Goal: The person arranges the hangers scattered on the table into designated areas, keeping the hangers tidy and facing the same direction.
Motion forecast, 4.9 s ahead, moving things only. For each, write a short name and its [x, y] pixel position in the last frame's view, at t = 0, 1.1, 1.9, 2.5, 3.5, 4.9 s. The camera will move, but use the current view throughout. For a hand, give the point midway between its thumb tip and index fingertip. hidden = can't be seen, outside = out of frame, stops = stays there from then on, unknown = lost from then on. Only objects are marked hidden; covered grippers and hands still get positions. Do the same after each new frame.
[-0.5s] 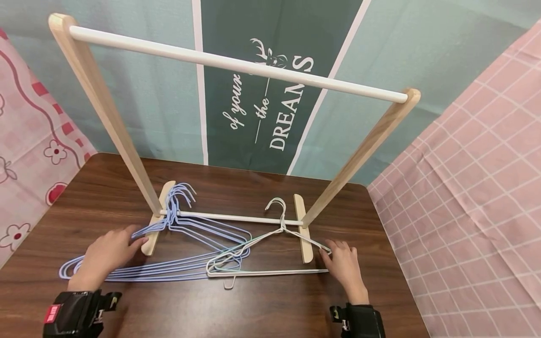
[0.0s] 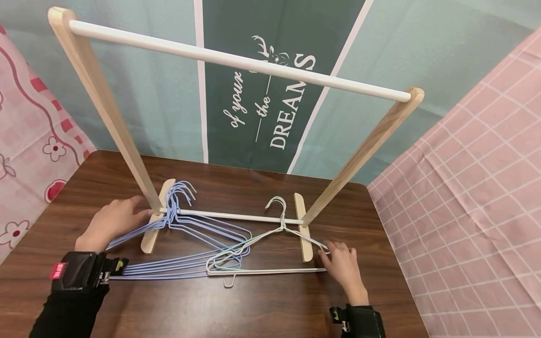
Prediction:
left hand: [151, 210] [151, 191] [151, 188] stops
right hand: [328, 251] [324, 250] [313, 237] [301, 232] [293, 231] [298, 234]

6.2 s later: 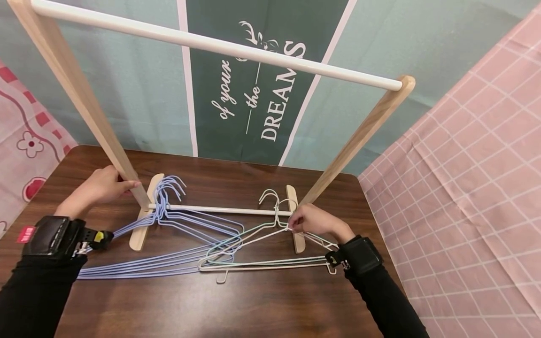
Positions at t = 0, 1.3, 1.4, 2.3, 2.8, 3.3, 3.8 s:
white hanger with metal hook: [281, 246] [280, 221] [280, 217] [275, 191] [272, 185] [261, 166] [257, 151]
right hand: [297, 233] [298, 213] [297, 209] [293, 180] [286, 173] [277, 157] [273, 138]

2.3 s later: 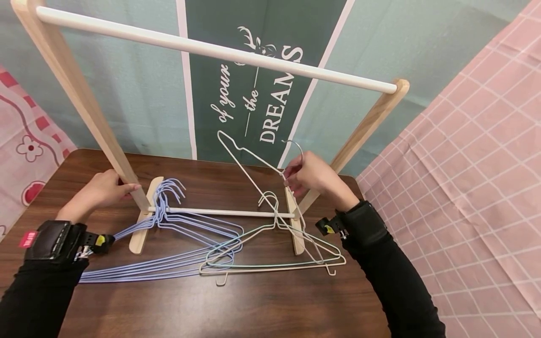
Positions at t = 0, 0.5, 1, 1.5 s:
white hanger with metal hook: [274, 192] [271, 187] [260, 168] [256, 154]
right hand: [292, 181] [285, 175] [275, 159] [272, 141]

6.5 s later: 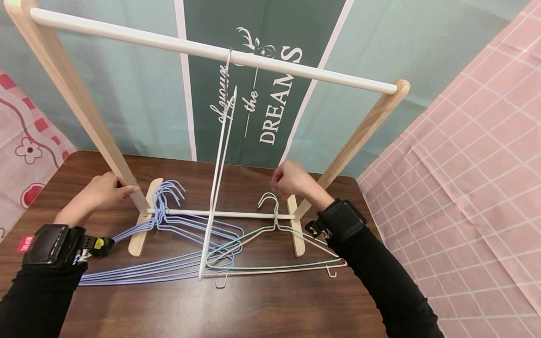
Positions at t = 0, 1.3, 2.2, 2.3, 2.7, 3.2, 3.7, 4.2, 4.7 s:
right hand: [281, 190] [289, 224] [286, 233] [286, 233] [288, 232] [289, 232] [291, 232] [296, 234] [298, 235]

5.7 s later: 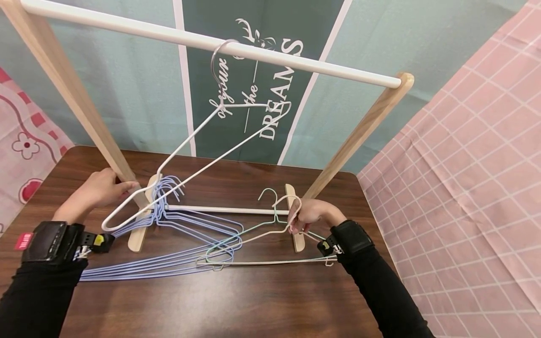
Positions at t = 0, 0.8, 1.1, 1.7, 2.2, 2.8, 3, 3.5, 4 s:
pale pink hanger: [278, 246] [280, 240] [283, 231] [285, 218] [286, 211] [286, 208] [287, 205] [291, 198] [294, 192]
right hand: [296, 235] [300, 227] [304, 221] [307, 209] [303, 202] [307, 197] [304, 198] [305, 193] [305, 186]

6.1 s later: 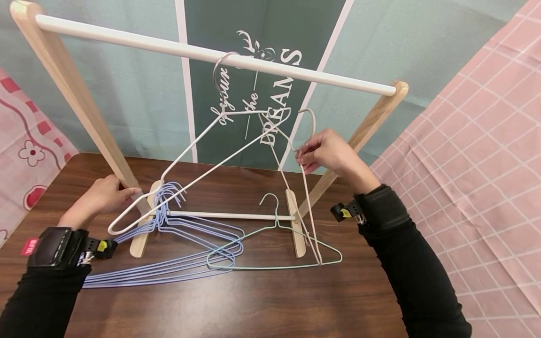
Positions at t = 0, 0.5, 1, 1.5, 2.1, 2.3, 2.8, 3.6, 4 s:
pale pink hanger: [294, 177] [295, 176] [298, 176] [294, 177] [285, 177] [285, 177] [283, 178] [274, 174] [263, 173]
right hand: [304, 158] [303, 157] [305, 155] [300, 155] [294, 154] [294, 153] [292, 153] [280, 146] [269, 143]

